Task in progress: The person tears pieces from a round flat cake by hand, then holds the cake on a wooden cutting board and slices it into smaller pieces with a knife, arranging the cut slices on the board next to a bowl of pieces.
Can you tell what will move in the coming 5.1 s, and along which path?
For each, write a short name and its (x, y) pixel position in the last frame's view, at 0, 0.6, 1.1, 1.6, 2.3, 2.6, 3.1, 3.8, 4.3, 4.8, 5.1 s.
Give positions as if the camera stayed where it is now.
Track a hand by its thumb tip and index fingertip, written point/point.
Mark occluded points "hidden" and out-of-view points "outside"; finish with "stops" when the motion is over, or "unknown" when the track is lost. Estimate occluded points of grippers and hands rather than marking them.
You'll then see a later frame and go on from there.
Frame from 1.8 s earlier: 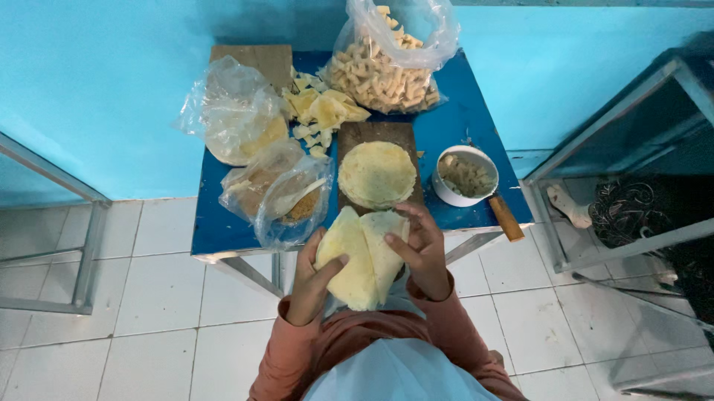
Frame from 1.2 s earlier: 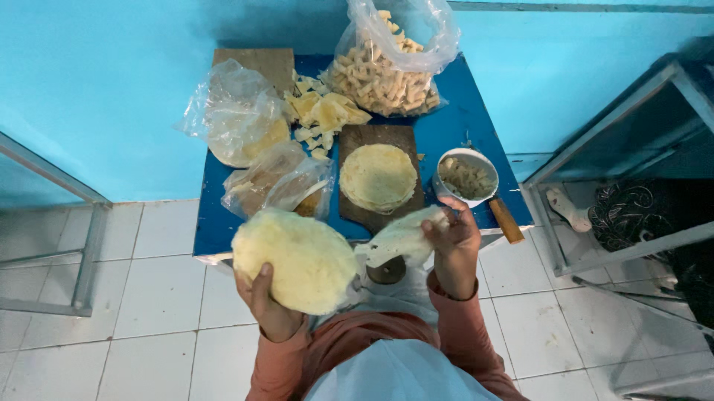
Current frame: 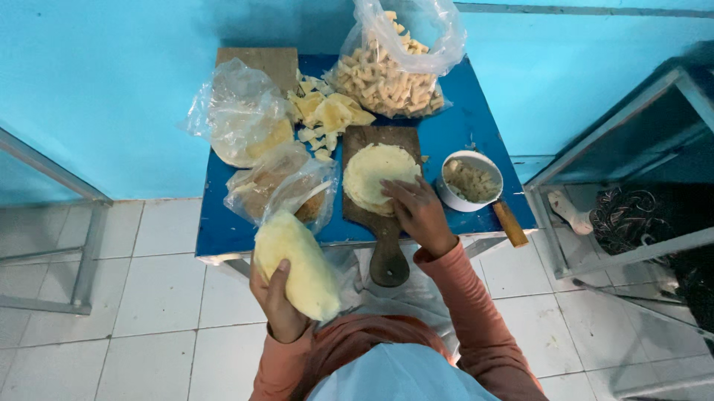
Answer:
stack of thin yellow round wrappers: (297, 265) (368, 247) (368, 242) (369, 247) (356, 256) (359, 266) (368, 264) (352, 268) (350, 274) (317, 250) (276, 258)
thin pale round wrapper: hidden hidden hidden hidden (388, 254) (383, 263) (394, 258) (394, 251) (393, 270) (400, 242) (412, 224)
left hand: (286, 261)/(276, 232) (351, 247)/(362, 238) (352, 250)/(360, 248) (363, 259)/(357, 257) (355, 250)/(343, 254) (356, 251)/(355, 238) (371, 268)/(359, 262) (346, 255)/(341, 251) (343, 270)/(340, 264) (287, 258)/(279, 244) (252, 260)/(244, 254)
right hand: (393, 201)/(382, 183) (372, 275)/(385, 246) (384, 272)/(388, 257) (393, 254)/(404, 226) (396, 241)/(412, 216) (388, 255)/(398, 232) (376, 262)/(395, 218) (402, 239)/(414, 214) (385, 255)/(397, 216) (423, 230)/(437, 200) (423, 207)/(428, 172)

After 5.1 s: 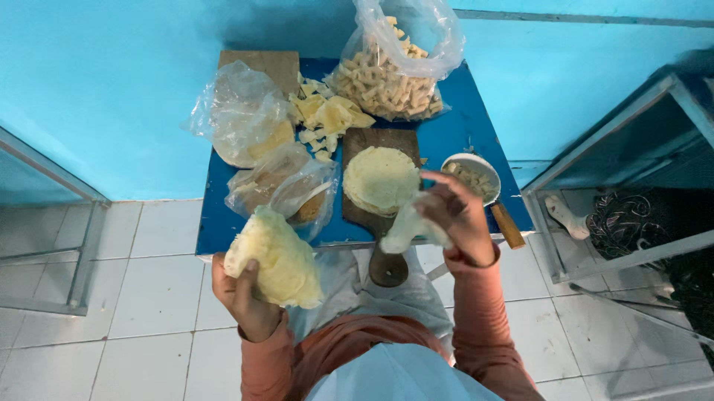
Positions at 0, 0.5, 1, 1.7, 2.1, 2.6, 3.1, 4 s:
stack of thin yellow round wrappers: (274, 260) (272, 263) (283, 266) (372, 250) (372, 257) (361, 258) (372, 243) (376, 241)
thin pale round wrapper: (411, 226) (376, 176) stops
left hand: (251, 261)/(243, 255) (250, 264)/(243, 256) (265, 264)/(257, 262) (355, 244)/(366, 235) (367, 257)/(371, 248) (353, 262)/(345, 229) (355, 259)/(353, 229) (392, 268)/(380, 243)
right hand: (421, 209)/(426, 175) (390, 196)/(374, 175) (406, 196)/(394, 187) (371, 290)/(388, 251) (385, 262)/(394, 250) (381, 262)/(394, 206) (400, 247)/(429, 202) (387, 245)/(424, 208)

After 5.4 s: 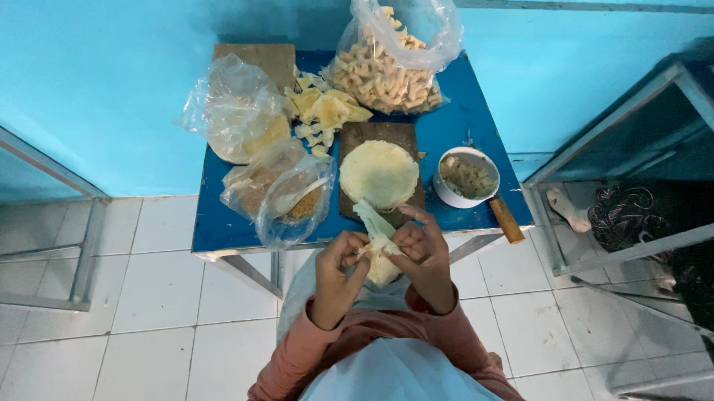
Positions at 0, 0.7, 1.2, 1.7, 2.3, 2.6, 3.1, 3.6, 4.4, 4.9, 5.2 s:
stack of thin yellow round wrappers: (378, 247) (374, 249) (368, 246) (364, 255) (380, 254) (378, 264) (377, 269) (381, 276) (374, 275) (369, 267) (369, 240)
left hand: (370, 253)/(364, 251) (364, 247)/(353, 250) (353, 246)/(351, 233) (366, 257)/(358, 246) (375, 271)/(379, 254) (364, 269)/(368, 251) (370, 261)/(363, 239) (375, 271)/(377, 248) (368, 245)/(369, 246) (357, 233)/(363, 229) (387, 267)/(375, 241)
right hand: (386, 252)/(403, 208) (389, 251)/(408, 210) (394, 245)/(413, 210) (381, 277)/(396, 211) (386, 258)/(406, 226) (400, 239)/(421, 212) (386, 254)/(408, 211) (388, 253)/(424, 217) (393, 248)/(406, 222) (370, 279)/(387, 208) (386, 241)/(401, 216)

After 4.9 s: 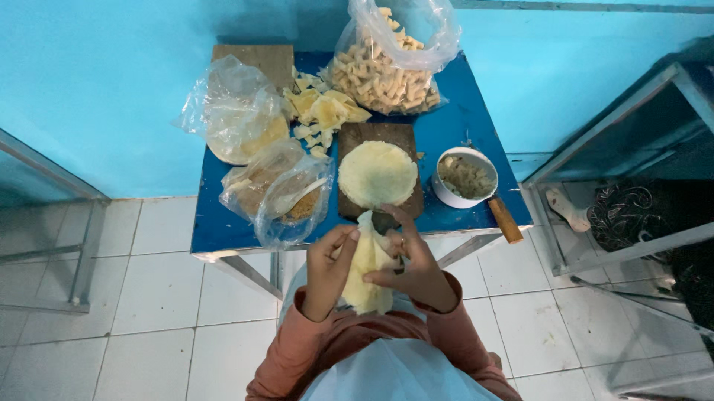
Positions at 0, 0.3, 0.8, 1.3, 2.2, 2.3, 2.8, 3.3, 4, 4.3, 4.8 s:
stack of thin yellow round wrappers: (368, 267) (369, 241) (351, 242) (347, 249) (333, 250) (338, 250) (311, 259) (313, 263) (327, 256) (329, 254) (336, 248)
thin pale round wrapper: hidden (393, 245) (386, 253) (392, 255) (393, 257) (396, 253) (409, 243) (376, 174) stops
left hand: (356, 233)/(363, 230) (387, 267)/(375, 242) (356, 248)/(355, 236) (341, 249)/(349, 237) (326, 245)/(328, 227) (340, 253)/(331, 228) (287, 255)/(295, 219) (294, 257)/(300, 223) (313, 249)/(312, 225) (312, 247)/(312, 224) (316, 245)/(324, 227)
right hand: (370, 279)/(387, 208) (386, 241)/(401, 216) (383, 262)/(394, 200) (399, 260)/(401, 196) (402, 261)/(398, 197) (403, 261)/(405, 198) (416, 246)/(415, 183) (388, 186)/(375, 147) (380, 194)/(377, 182) (360, 211)/(347, 176) (409, 181)/(416, 143)

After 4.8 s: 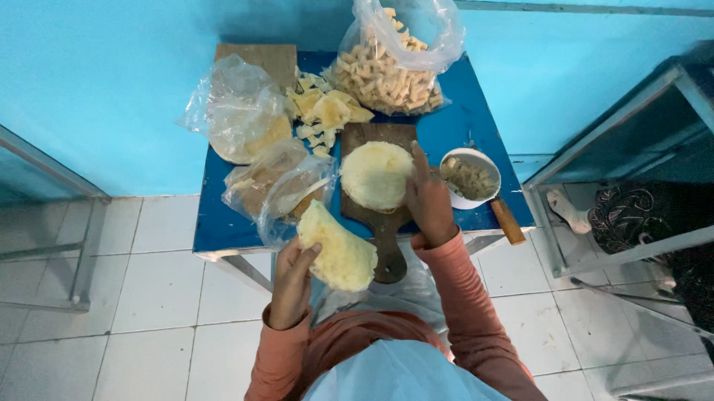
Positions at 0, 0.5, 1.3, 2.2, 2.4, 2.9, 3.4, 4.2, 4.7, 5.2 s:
stack of thin yellow round wrappers: (337, 248) (338, 250) (339, 251) (366, 248) (370, 246) (363, 257) (393, 255) (391, 240) (384, 247) (381, 247)
left hand: (317, 245)/(325, 227) (317, 247)/(324, 229) (313, 249)/(324, 233) (364, 254)/(362, 239) (373, 264)/(365, 245) (329, 237)/(338, 227) (374, 252)/(377, 237) (389, 261)/(384, 248) (374, 255)/(374, 253) (385, 262)/(376, 248)
right hand: (411, 182)/(418, 143) (411, 167)/(418, 132) (413, 162)/(417, 124) (389, 253)/(399, 219) (378, 262)/(389, 224) (393, 258)/(401, 202) (388, 260)/(416, 218) (395, 256)/(413, 208) (379, 265)/(406, 211) (384, 260)/(408, 211)

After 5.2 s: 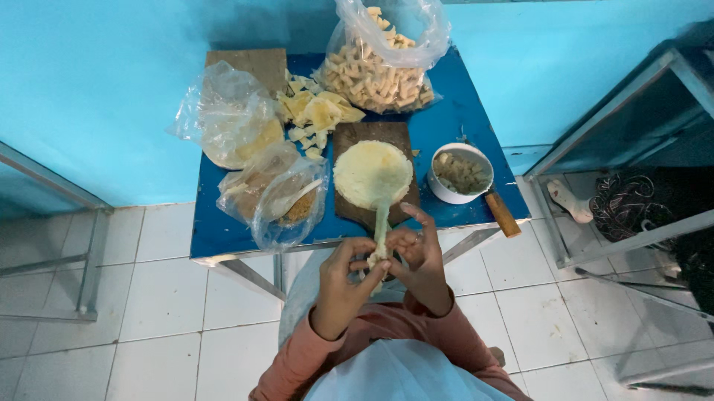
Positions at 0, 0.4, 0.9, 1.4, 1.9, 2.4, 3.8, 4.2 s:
stack of thin yellow round wrappers: (379, 245) (376, 251) (374, 256) (362, 261) (365, 267) (358, 268) (294, 263) (299, 263)
thin pale round wrapper: hidden hidden (391, 253) (387, 257) (390, 258) (394, 264) (372, 171) (373, 173)
left hand: (384, 260)/(374, 247) (365, 246)/(359, 247) (362, 247)/(359, 245) (347, 244)/(345, 244) (364, 251)/(356, 250) (369, 258)/(361, 250) (282, 239)/(278, 228) (286, 240)/(280, 226)
right hand: (383, 258)/(405, 208) (386, 251)/(405, 208) (392, 238)/(418, 201) (394, 242)/(417, 209) (384, 252)/(409, 204) (392, 244)/(410, 202) (388, 156)/(395, 120) (395, 163)/(404, 129)

